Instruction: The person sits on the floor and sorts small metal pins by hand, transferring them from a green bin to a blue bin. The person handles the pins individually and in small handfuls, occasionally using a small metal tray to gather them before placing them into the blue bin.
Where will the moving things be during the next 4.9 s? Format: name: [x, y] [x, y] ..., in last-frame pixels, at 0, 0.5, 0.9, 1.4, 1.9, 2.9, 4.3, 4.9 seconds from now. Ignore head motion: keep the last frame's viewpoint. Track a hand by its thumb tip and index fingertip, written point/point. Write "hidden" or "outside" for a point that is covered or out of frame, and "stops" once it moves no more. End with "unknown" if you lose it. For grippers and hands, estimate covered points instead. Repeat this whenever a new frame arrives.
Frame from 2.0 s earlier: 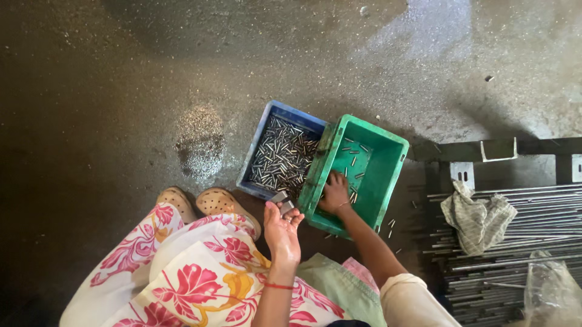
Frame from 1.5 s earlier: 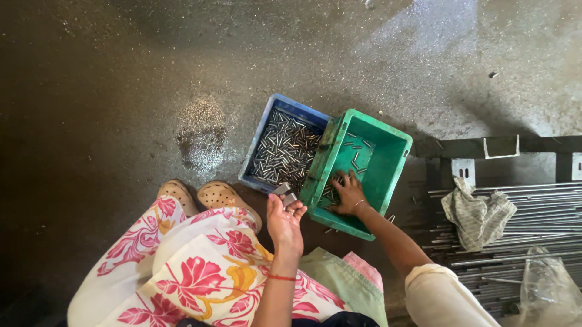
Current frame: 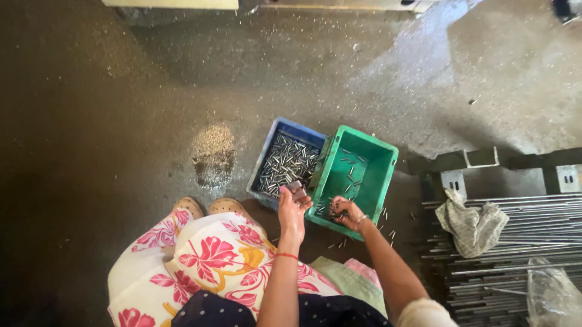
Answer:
small metal gauge block: [296, 190] [303, 173] [283, 177] [284, 175] [291, 180] [304, 189] [301, 183] [295, 178]
handful of small metal pins: [336, 212] [312, 192] [290, 196] [287, 196] [282, 193] [298, 201] [296, 199] [294, 197]
left hand: [281, 187]/[295, 185] [292, 173]/[314, 174] [270, 172]/[294, 175] [271, 172]/[289, 172] [280, 176]/[292, 177] [298, 176]/[304, 185] [293, 172]/[306, 186] [283, 170]/[295, 177]
right hand: [328, 218]/[330, 213] [312, 197]/[307, 193] [279, 214]/[277, 212] [288, 211]/[289, 207] [290, 174]/[283, 175] [311, 190]/[311, 184] [309, 182]/[305, 179] [299, 214]/[297, 199]

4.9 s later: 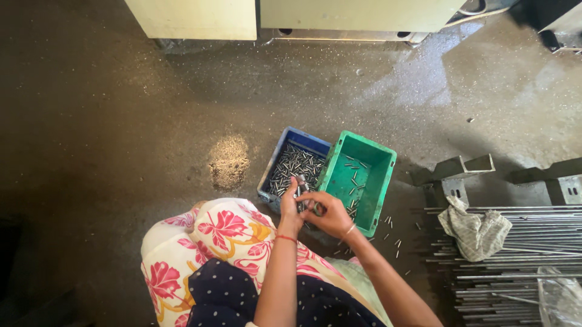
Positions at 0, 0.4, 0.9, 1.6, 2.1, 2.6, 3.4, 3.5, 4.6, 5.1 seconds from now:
small metal gauge block: [302, 184] [303, 186] [309, 187] [290, 182] [301, 185] stops
left hand: [291, 176]/[302, 184] [295, 176]/[310, 190] [304, 179]/[311, 193] [278, 176]/[292, 180] [293, 177]/[302, 184] [288, 175]/[297, 181] [290, 176]/[301, 180] [292, 179]/[310, 181] [289, 179]/[301, 178] [293, 179]/[294, 178]
right hand: [306, 215]/[304, 201] [321, 185]/[316, 181] [316, 187]/[315, 184] [306, 199]/[308, 194] [312, 189]/[308, 185] [319, 187]/[314, 188] [311, 186]/[306, 182] [309, 186]/[304, 183] [306, 192]/[304, 190] [307, 190]/[310, 196]

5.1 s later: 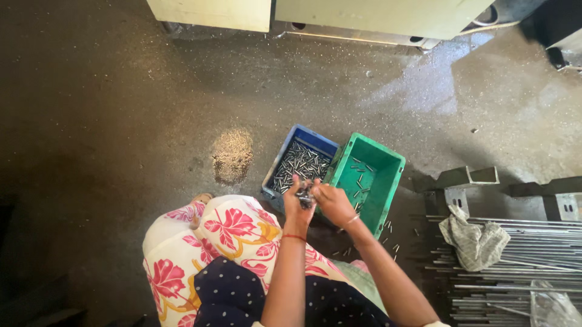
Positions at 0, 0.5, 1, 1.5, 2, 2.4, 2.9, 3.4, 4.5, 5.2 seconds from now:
small metal gauge block: [303, 184] [297, 182] [303, 184] [305, 184] [312, 168] [300, 181] [302, 180] [297, 181] stops
handful of small metal pins: [304, 197] [300, 194] [305, 196] [305, 197] [291, 189] [298, 192] [301, 194] stops
left hand: [296, 177]/[298, 176] [286, 176]/[300, 181] [293, 174]/[310, 179] [295, 174]/[310, 177] [269, 175]/[283, 181] [280, 174]/[299, 175] [292, 170]/[313, 170] [284, 173]/[301, 173] [286, 172]/[297, 178] [290, 174]/[299, 183]
right hand: [311, 189]/[314, 196] [309, 206]/[310, 200] [319, 187]/[310, 188] [309, 185]/[311, 181] [309, 167]/[311, 158] [315, 180]/[305, 178] [311, 180]/[305, 175] [313, 183]/[305, 188] [326, 185]/[323, 183] [310, 197]/[308, 191]

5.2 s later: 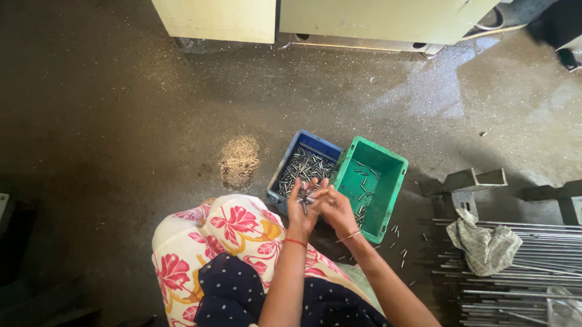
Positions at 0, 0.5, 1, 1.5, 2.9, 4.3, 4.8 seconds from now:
left hand: [295, 178]/[304, 187] [303, 180]/[324, 179] [294, 180]/[307, 186] [299, 177]/[321, 172] [292, 178]/[316, 175] [293, 180]/[313, 179] [305, 181]/[317, 180]
right hand: [314, 201]/[312, 194] [320, 193]/[317, 189] [319, 198]/[328, 191] [313, 190]/[312, 182] [315, 195]/[308, 190] [315, 204]/[313, 199] [314, 193]/[315, 186]

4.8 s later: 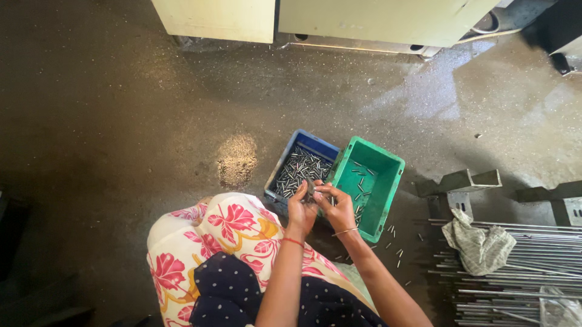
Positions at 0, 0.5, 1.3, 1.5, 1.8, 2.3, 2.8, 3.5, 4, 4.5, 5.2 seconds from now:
small metal gauge block: [310, 188] [303, 188] [299, 187] [304, 186] [311, 185] [299, 186] [307, 185] [294, 189] [292, 186] [301, 188] [306, 194]
handful of small metal pins: [312, 198] [315, 199] [327, 202] [325, 198] [325, 199] [321, 211] [325, 205] [331, 191] hidden hidden hidden
left hand: [302, 180]/[314, 179] [289, 179]/[307, 178] [290, 176]/[314, 174] [296, 177]/[317, 178] [303, 177]/[322, 177] [292, 179]/[307, 170] [296, 177]/[318, 176] [278, 180]/[295, 177] [278, 184]/[289, 183] [296, 190]/[296, 187] [301, 194]/[304, 193]
right hand: [312, 192]/[313, 185] [318, 198]/[315, 195] [321, 179]/[315, 179] [312, 192]/[309, 186] [314, 189]/[313, 184] [313, 196]/[310, 200] [321, 188]/[316, 184] [333, 175]/[326, 179] [328, 159]/[322, 153] [358, 214]/[355, 196] [329, 229]/[335, 208]

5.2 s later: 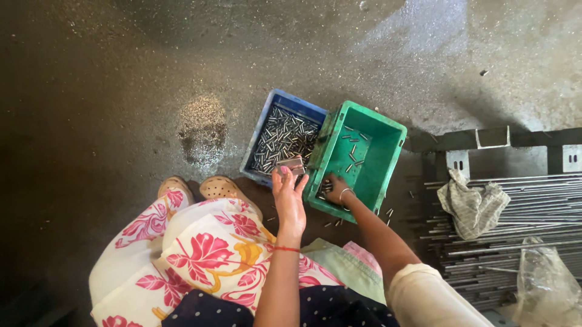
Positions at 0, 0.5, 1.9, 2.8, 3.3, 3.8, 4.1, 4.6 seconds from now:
small metal gauge block: [290, 166] [303, 175] [320, 183] [298, 155] [297, 156] stops
handful of small metal pins: [326, 187] hidden hidden [329, 200] [283, 201] [297, 196] stops
left hand: [284, 169]/[287, 164] [295, 174]/[303, 174] [312, 171]/[321, 177] [283, 158]/[300, 155] [299, 162]/[307, 153] [284, 148]/[297, 157] stops
right hand: [317, 194]/[323, 170] [298, 172]/[308, 156] [309, 193]/[316, 188] [336, 166]/[323, 167] [272, 176]/[272, 171] [315, 146]/[321, 138] [313, 165]/[307, 160] [303, 168]/[300, 161]

